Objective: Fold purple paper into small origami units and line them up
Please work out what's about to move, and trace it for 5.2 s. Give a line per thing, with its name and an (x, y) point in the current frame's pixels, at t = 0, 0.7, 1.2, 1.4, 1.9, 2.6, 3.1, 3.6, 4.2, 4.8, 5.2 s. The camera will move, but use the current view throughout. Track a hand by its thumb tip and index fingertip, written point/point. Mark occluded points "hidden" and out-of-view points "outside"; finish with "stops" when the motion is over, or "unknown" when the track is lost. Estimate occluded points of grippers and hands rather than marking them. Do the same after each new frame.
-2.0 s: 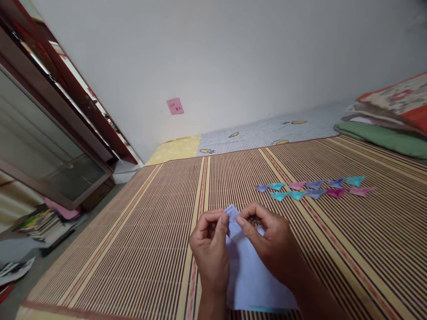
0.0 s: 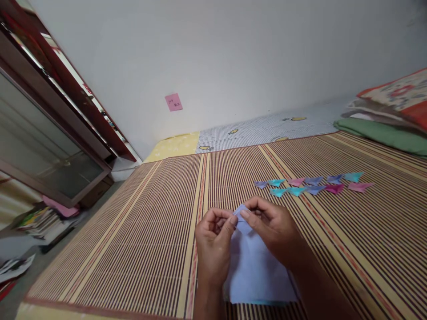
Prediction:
folded purple origami paper: (241, 219) (240, 218) (249, 226) (247, 226) (237, 217) (248, 227) (229, 213) (231, 209) (230, 207) (233, 210) (232, 211)
left hand: (237, 214)/(234, 221) (233, 213)/(230, 221) (239, 214)/(236, 214) (245, 215)/(246, 225) (240, 218)/(231, 208) (243, 228)/(245, 219) (232, 216)/(237, 214) (228, 214)/(233, 215) (224, 214)/(223, 200) (229, 214)/(230, 205) (228, 213)/(230, 206)
right hand: (241, 211)/(242, 218) (245, 217)/(252, 230) (243, 209)/(247, 214) (243, 209)/(245, 212) (245, 214)/(244, 213) (244, 217)/(247, 216) (245, 217)/(240, 215) (242, 212)/(244, 218) (240, 213)/(242, 219) (241, 210)/(248, 221) (238, 213)/(239, 214)

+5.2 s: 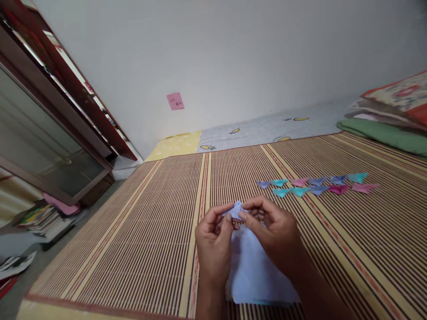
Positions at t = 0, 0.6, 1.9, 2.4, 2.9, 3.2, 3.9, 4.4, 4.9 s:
folded purple origami paper: (236, 211) (238, 214) (235, 217) (241, 217) (247, 221) (243, 218) (236, 210) (240, 209) (242, 210)
left hand: (231, 212)/(233, 205) (238, 215)/(237, 210) (232, 212)/(231, 212) (249, 219)/(246, 226) (236, 210)/(255, 237) (238, 213)/(241, 229) (232, 208)/(238, 223) (235, 211)/(241, 231) (238, 213)/(248, 235)
right hand: (242, 212)/(243, 213) (244, 211)/(247, 218) (238, 221)/(244, 234) (242, 210)/(245, 221) (247, 211)/(252, 223) (247, 209)/(248, 222) (241, 219)/(236, 219) (244, 215)/(244, 229) (246, 211)/(246, 222)

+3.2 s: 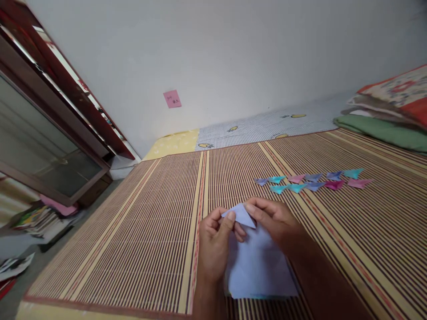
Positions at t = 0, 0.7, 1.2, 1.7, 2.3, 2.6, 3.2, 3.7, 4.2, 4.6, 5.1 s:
folded purple origami paper: (240, 215) (234, 208) (237, 206) (239, 207) (240, 206) (242, 206) (246, 209) (242, 212) (238, 215) (238, 211) (239, 211)
left hand: (235, 210)/(239, 225) (229, 205)/(235, 220) (232, 209)/(239, 228) (235, 211)/(246, 232) (235, 212)/(231, 211) (238, 216)/(243, 211) (243, 219)/(245, 212) (237, 218)/(239, 204) (232, 216)/(237, 207) (233, 220)/(244, 213) (230, 212)/(234, 208)
right hand: (244, 206)/(245, 219) (238, 216)/(233, 216) (241, 212)/(242, 226) (243, 208)/(243, 219) (244, 208)/(246, 216) (250, 211)/(248, 217) (254, 213)/(248, 216) (250, 215)/(247, 223) (248, 212)/(239, 212) (249, 208)/(242, 209) (245, 205)/(243, 208)

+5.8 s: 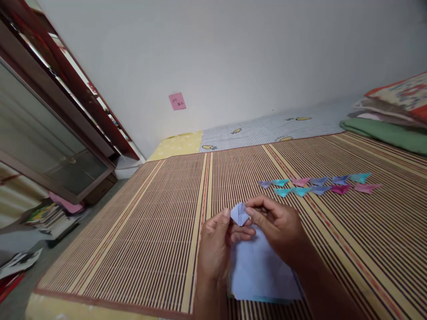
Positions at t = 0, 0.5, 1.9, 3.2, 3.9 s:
left hand: (230, 205)/(244, 219) (247, 214)/(252, 221) (242, 220)/(239, 220) (235, 210)/(230, 210) (238, 213)/(241, 218)

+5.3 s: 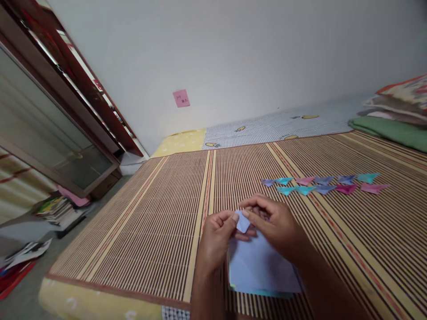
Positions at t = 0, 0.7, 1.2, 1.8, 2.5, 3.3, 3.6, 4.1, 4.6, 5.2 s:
folded purple origami paper: (242, 221) (234, 213) (236, 210) (240, 208) (243, 210) (238, 216) (238, 216) (241, 215) (242, 215) (237, 212)
left hand: (243, 211)/(249, 220) (239, 211)/(242, 213) (238, 207)/(240, 211) (232, 205)/(234, 207) (250, 222)/(238, 205) (230, 207)/(234, 212) (231, 209)/(232, 211) (238, 212)/(240, 214) (240, 212)/(243, 216) (235, 211)/(238, 212)
right hand: (245, 211)/(241, 212) (240, 209)/(241, 217) (241, 207)/(241, 213) (248, 206)/(245, 213) (248, 206)/(247, 208) (246, 210)/(244, 218) stops

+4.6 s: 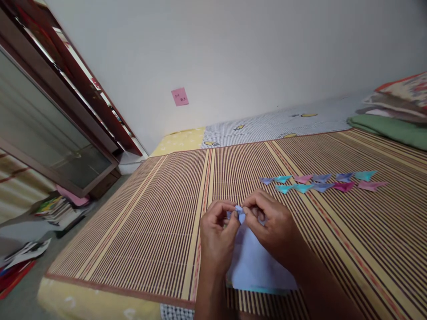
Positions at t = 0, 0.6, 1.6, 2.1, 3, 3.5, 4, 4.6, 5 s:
left hand: (238, 210)/(240, 214) (232, 209)/(236, 210) (235, 211)/(238, 211) (236, 209)/(240, 214) (231, 205)/(232, 212) (237, 209)/(231, 213) (234, 208)/(237, 213) (236, 205)/(236, 215) (233, 206)/(233, 207)
right hand: (248, 207)/(247, 216) (247, 210)/(245, 216) (243, 207)/(237, 210) (242, 205)/(238, 211) (242, 208)/(241, 217) (241, 212)/(238, 217) (239, 212)/(238, 221) (244, 210)/(244, 222) (247, 208)/(247, 219)

